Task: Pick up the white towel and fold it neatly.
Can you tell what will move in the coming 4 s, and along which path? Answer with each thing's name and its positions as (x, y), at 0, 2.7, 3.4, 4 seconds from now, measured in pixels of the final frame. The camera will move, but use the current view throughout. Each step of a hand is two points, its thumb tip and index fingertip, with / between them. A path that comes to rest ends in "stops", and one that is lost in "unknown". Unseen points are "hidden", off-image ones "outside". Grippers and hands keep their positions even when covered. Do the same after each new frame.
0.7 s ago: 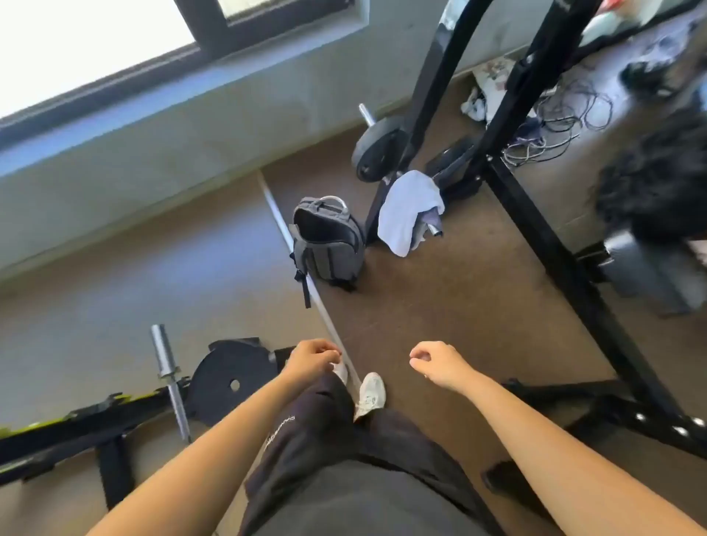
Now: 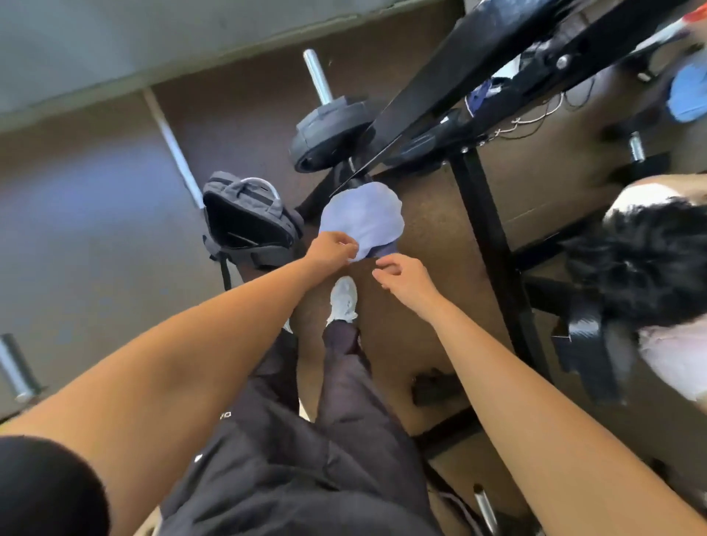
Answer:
white towel: (362, 216) (327, 313) (97, 242) outside
left hand: (355, 250)/(356, 253) (315, 282)/(309, 279) (115, 146)/(126, 189) (74, 183)/(71, 120)
right hand: (374, 274)/(377, 268) (355, 221)/(358, 237) (209, 243)/(208, 239) outside

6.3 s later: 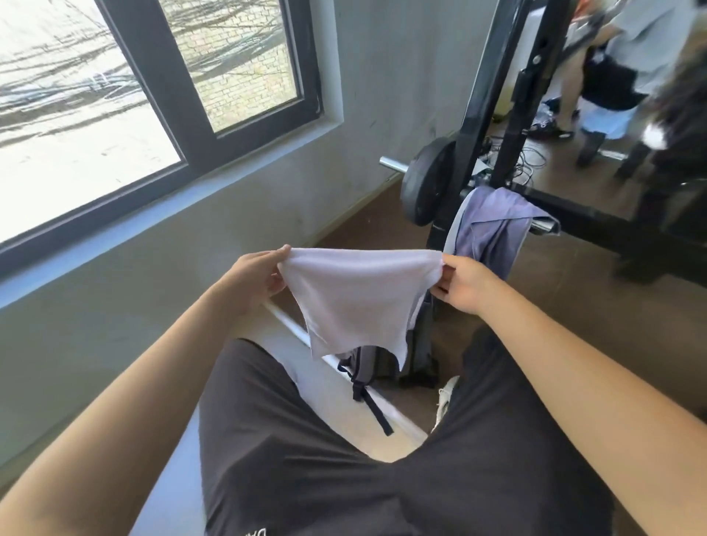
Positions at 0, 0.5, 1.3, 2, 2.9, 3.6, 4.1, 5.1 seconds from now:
white towel: (359, 298) (362, 290) (359, 297) (376, 312) (371, 348) (368, 341) (345, 334) (366, 335)
left hand: (290, 249)/(297, 259) (284, 234)/(288, 243) (279, 274)/(266, 280) (324, 276)/(313, 288) (335, 316)/(333, 291) (356, 307)/(349, 321) (290, 289)/(324, 296) (339, 313)/(343, 311)
right hand: (438, 258)/(428, 255) (443, 247)/(440, 246) (420, 251)/(429, 255) (424, 265)/(435, 289) (387, 322)/(380, 316) (395, 304)/(384, 304) (373, 331)/(365, 329) (392, 302)/(387, 312)

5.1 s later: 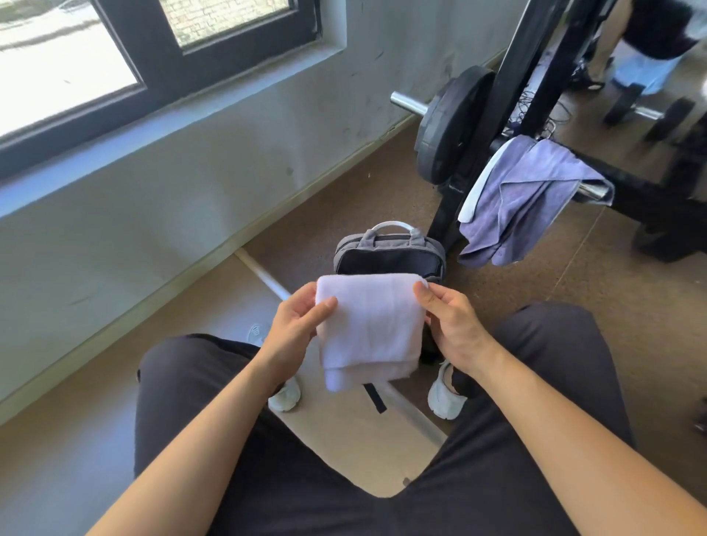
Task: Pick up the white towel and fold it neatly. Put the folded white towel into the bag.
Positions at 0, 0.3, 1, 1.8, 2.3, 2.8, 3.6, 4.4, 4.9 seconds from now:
white towel: (371, 326) (370, 323) (374, 316) (362, 367) (378, 354) (393, 299) (385, 278) (386, 325) (387, 312)
left hand: (336, 297)/(342, 292) (353, 321)/(336, 294) (336, 325)/(339, 306) (371, 367)/(373, 361) (382, 370)/(369, 336) (388, 302)/(390, 274) (376, 306)/(365, 251) (381, 313)/(385, 253) (383, 308)/(385, 254)
right hand: (408, 286)/(397, 294) (389, 316)/(390, 289) (410, 311)/(394, 294) (408, 335)/(394, 336) (387, 366)/(380, 337) (399, 313)/(392, 289) (384, 285)/(392, 274) (403, 332)/(396, 308) (396, 314)/(390, 300)

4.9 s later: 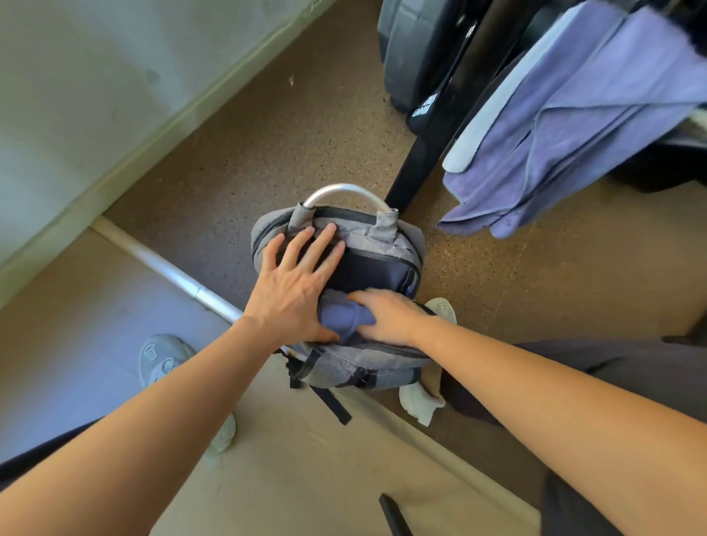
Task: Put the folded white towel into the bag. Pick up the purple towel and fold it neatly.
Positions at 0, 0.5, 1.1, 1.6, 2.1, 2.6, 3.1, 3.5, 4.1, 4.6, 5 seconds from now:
white towel: (345, 316) (359, 305) (359, 305) (359, 305) (359, 305) (359, 305) hidden hidden hidden hidden hidden
purple towel: (574, 116) (574, 116) (574, 116) (555, 124) (521, 133) (437, 117) (444, 274) (357, 452) (323, 469) (266, 508) (234, 452)
left hand: (343, 337)/(336, 242) (323, 314)/(327, 288) (555, 155)/(544, 116) (577, 17)/(589, 52) (571, 69)/(525, 88) outside (575, 225)/(533, 183) (441, 516)/(410, 430) (280, 508)/(303, 535) (121, 472)/outside (113, 513)/(216, 522)
right hand: (360, 327)/(348, 301) (450, 227)/(444, 218) (635, 127)/(657, 125) (636, 134)/(648, 122) (645, 125)/(668, 103) (620, 130)/(655, 98) (563, 238)/(528, 172) (489, 460)/(447, 437) (440, 429)/(417, 429) (359, 438)/(368, 531) (313, 477)/(300, 475)

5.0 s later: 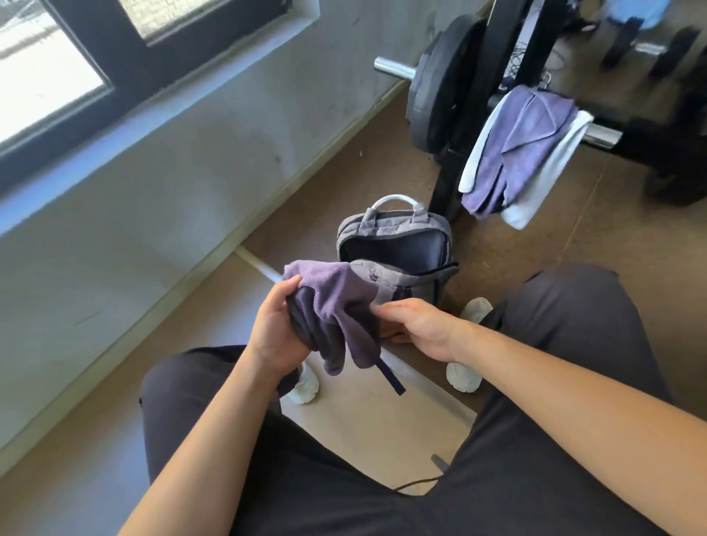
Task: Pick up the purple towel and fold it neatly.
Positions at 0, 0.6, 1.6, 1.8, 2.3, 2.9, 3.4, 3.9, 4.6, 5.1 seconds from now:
purple towel: (334, 309) (360, 300) (381, 298) (383, 302) (375, 307) (377, 315) (370, 318) (376, 326) (381, 307) (351, 300)
left hand: (302, 280)/(336, 284) (277, 269)/(281, 279) (286, 286)/(292, 283) (296, 288)/(302, 281) (285, 297)/(287, 294) (314, 286)/(303, 305) (370, 293)/(366, 307) (373, 297)/(380, 298) (353, 287)/(360, 292) (294, 252)/(329, 253)
right hand: (371, 307)/(365, 323) (427, 250)/(417, 243) (468, 236)/(462, 250) (472, 241)/(475, 229) (456, 262)/(459, 264) (441, 251)/(449, 263) (381, 298)/(383, 299) (380, 302)/(384, 293) (415, 268)/(412, 265) (381, 320)/(374, 313)

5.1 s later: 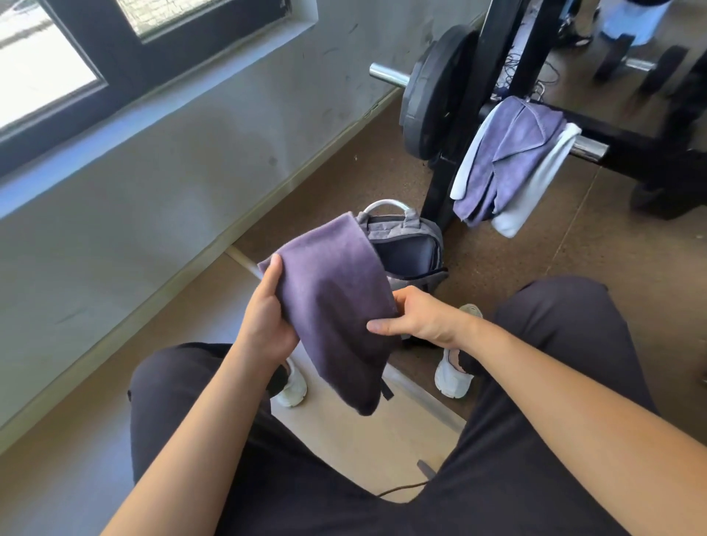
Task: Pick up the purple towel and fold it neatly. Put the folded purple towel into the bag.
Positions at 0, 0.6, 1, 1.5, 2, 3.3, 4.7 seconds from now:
purple towel: (337, 304) (364, 311) (362, 319) (366, 306) (362, 297) (364, 334) (383, 244)
left hand: (281, 254)/(316, 256) (341, 295)/(336, 302) (322, 279)/(332, 296) (344, 304)/(335, 285) (333, 309)/(334, 288) (366, 348)/(367, 322) (370, 287)/(370, 233)
right hand: (367, 324)/(360, 317) (385, 285)/(389, 290) (390, 272)/(383, 280) (385, 296)/(378, 272) (396, 294)/(381, 273) (393, 329)/(374, 305) (390, 255)/(392, 248)

